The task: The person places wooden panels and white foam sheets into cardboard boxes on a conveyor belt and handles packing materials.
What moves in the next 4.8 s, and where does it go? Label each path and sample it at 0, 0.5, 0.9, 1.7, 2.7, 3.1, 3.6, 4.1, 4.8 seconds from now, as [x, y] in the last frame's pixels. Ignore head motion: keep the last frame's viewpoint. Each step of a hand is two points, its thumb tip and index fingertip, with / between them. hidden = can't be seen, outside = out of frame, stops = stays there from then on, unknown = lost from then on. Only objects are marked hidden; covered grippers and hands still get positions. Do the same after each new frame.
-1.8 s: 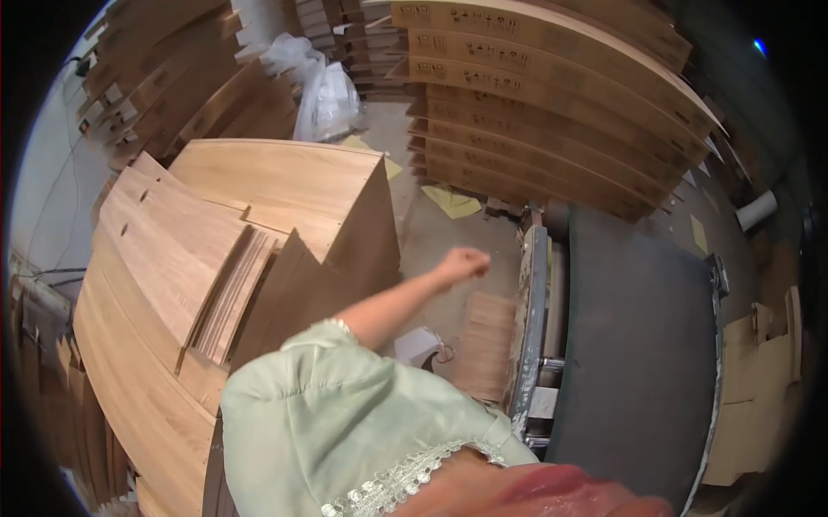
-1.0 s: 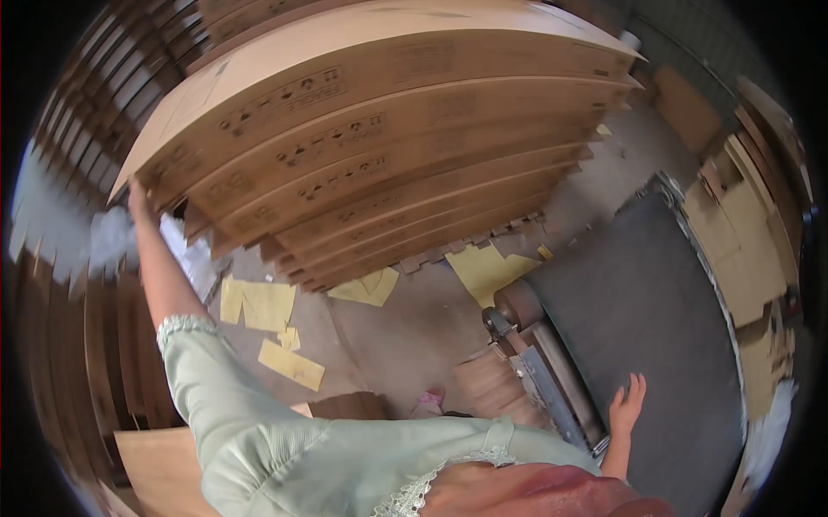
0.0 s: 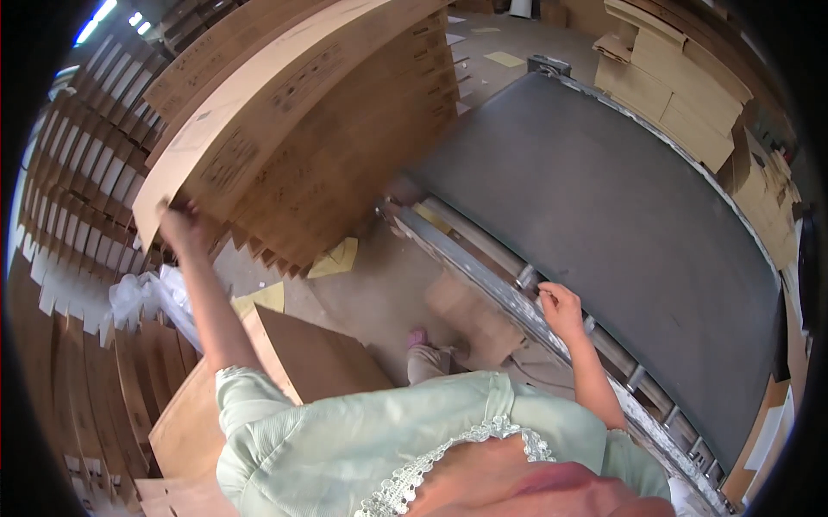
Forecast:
foam-lined cardboard box: [285, 78] [426, 107] [506, 130] [682, 245] [696, 294] [727, 293] [730, 312] [737, 359] hidden
left hand: [168, 196]/[180, 189] [650, 365]/[660, 324] [297, 196]/[315, 191] [602, 260]/[629, 228] [709, 224]/[722, 220] [728, 148]/[738, 127] [693, 226]/[693, 215] [658, 312]/[677, 322] [653, 502]/[655, 501]
right hand: [544, 293]/[543, 286] [549, 244]/[521, 225] [596, 235]/[597, 226] [695, 438]/[687, 425] unknown

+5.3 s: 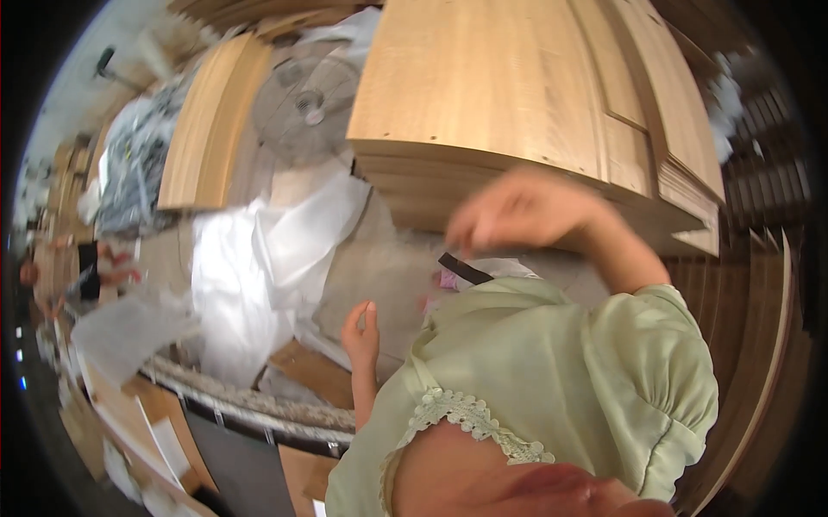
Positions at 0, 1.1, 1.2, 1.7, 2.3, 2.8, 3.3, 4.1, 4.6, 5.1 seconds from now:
narrow wooden panel with two round holes: [673, 90] [680, 81] [659, 50] [335, 114] outside [472, 514] outside outside outside outside
left hand: [372, 307]/[369, 304] [632, 85]/[630, 91] [614, 38]/[616, 48] [217, 346]/[209, 319] outside [611, 512]/[623, 508] [453, 498]/[440, 515] outside outside [461, 516]/outside
right hand: [486, 214]/[465, 211] [714, 138]/[705, 131] [710, 105]/[690, 108] outside outside [511, 514]/[515, 506] outside [351, 394]/[355, 391] [323, 407]/[326, 406] [330, 424]/[333, 420]

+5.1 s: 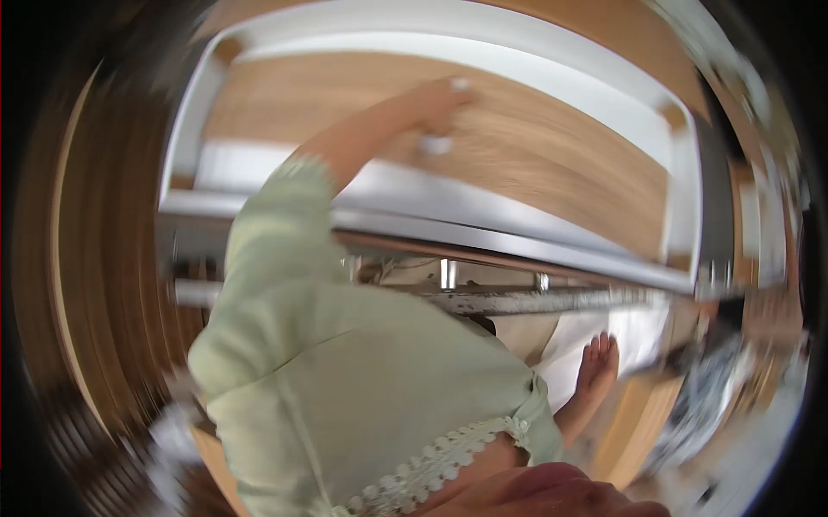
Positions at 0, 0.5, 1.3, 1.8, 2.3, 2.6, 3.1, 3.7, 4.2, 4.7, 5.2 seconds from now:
narrow wooden panel with two round holes: [446, 123] [526, 131] [659, 432] [659, 432] [659, 432] [659, 432] [659, 432] [659, 432] hidden hidden hidden
wide grooved wooden panel: [217, 465] [217, 465] [217, 465] outside [512, 503] [532, 491] outside [584, 457] [554, 174] [493, 129] [525, 135]
left hand: [446, 124]/[471, 98] [439, 101]/[462, 75] [575, 438]/[580, 439] outside/[524, 514] [563, 427]/[562, 418] [611, 368]/[599, 338] [607, 481]/[613, 454] [701, 355]/[696, 311] outside outside outside
right hand: [613, 346]/[607, 335] [589, 403]/[584, 394] outside outside outside/[465, 514] [464, 516]/[474, 511] outside/[461, 514] [503, 507]/[516, 494] [576, 311]/[566, 286] [518, 212]/[506, 190] [534, 196]/[531, 187]

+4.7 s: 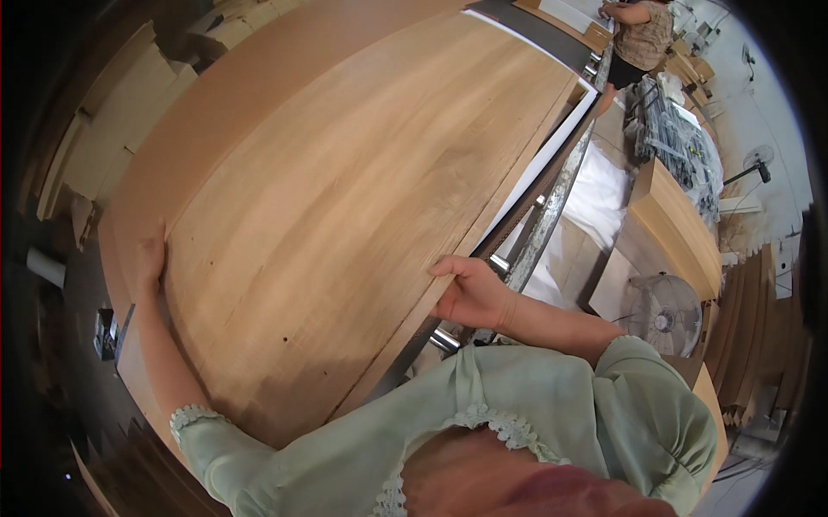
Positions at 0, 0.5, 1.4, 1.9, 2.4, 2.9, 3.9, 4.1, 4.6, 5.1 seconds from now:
wide grooved wooden panel: [356, 220] [377, 199] [385, 220] [364, 218] [375, 225] [325, 127] stops
small crumpled white foam sheet: hidden hidden hidden hidden hidden [498, 272] [498, 272] [498, 272] [495, 269] [513, 247]
left hand: [161, 220]/[163, 242] [181, 181]/[176, 206] [241, 157]/[225, 184] [278, 152]/[264, 174] [389, 241]/[368, 214] [468, 297]/[442, 265] [530, 244]/[510, 219] [597, 220]/[599, 202] [573, 164]/[579, 147] [570, 166]/[575, 149]
right hand: [435, 269]/[411, 262] [432, 244]/[422, 240] [479, 190]/[454, 196] [504, 170]/[491, 191] [507, 166]/[489, 162] [580, 162]/[576, 158] [614, 206]/[603, 206] [593, 287]/[589, 286] [571, 255]/[572, 252] [577, 243]/[576, 241]

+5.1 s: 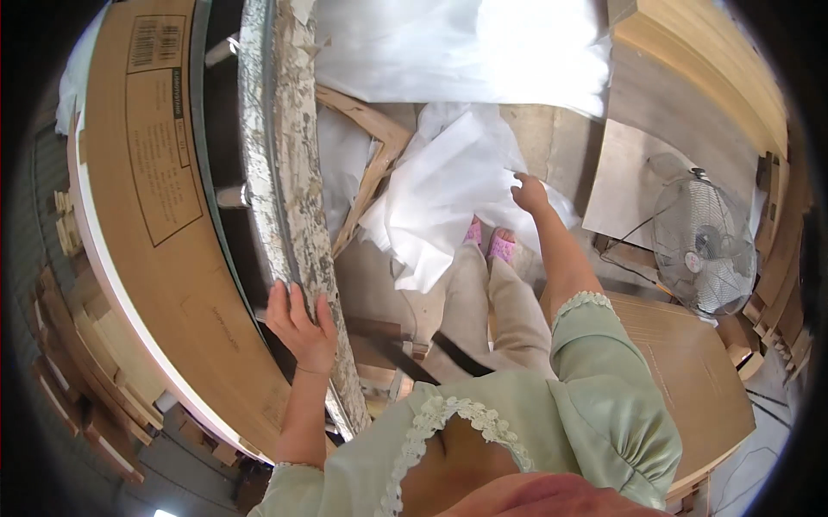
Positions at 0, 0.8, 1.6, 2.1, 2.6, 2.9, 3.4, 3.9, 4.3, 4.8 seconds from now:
small crumpled white foam sheet: [446, 191] [404, 221] stops
large white foam sheet: [466, 52] [466, 52] [450, 48] [476, 152] [620, 53] [426, 138] [328, 268] [364, 346] [229, 453] [229, 267]
left hand: [321, 295]/[294, 283] outside outside outside [594, 94]/outside [469, 227]/[459, 177] [339, 423]/[332, 405] [361, 484]/[354, 474] outside [255, 446]/[259, 432]
right hand: [514, 187]/[516, 174] [567, 107]/[570, 102] [416, 5]/[420, 11] [631, 124]/[632, 127] unknown

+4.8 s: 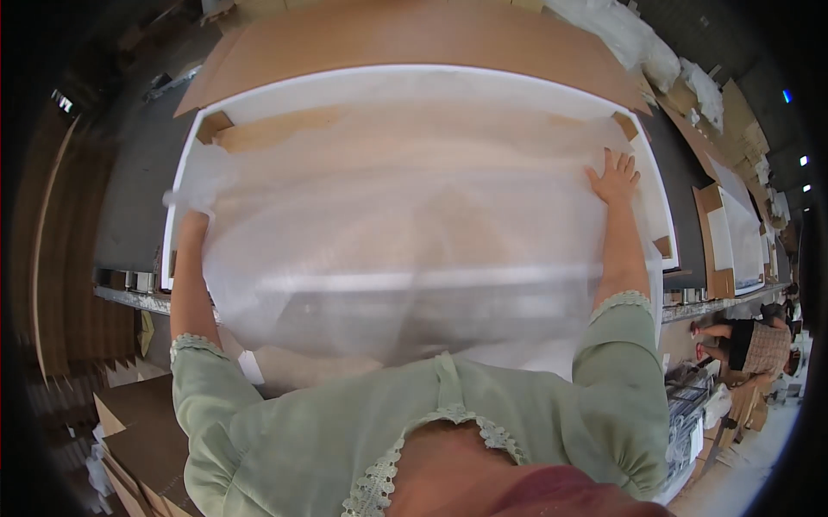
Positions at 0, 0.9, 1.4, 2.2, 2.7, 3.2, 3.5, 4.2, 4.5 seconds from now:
large white foam sheet: [420, 233] [437, 246] [444, 271] [441, 246] [459, 254] [491, 254] [539, 290] stops
left hand: [199, 187]/[210, 187] [198, 266]/[198, 266] [220, 247]/[229, 244] [214, 250]/[206, 250] [435, 232]/[450, 200] [439, 218]/[460, 199] [596, 242]/[595, 228] [509, 447]/[509, 443] [494, 447]/[491, 442]
right hand: [590, 166]/[607, 146] [678, 238]/[680, 241] [678, 257]/[679, 258] [588, 232]/[595, 204] [570, 250]/[579, 210] [569, 398]/[582, 396] [503, 480]/[493, 483] [544, 448]/[538, 458] [525, 466]/[516, 475]

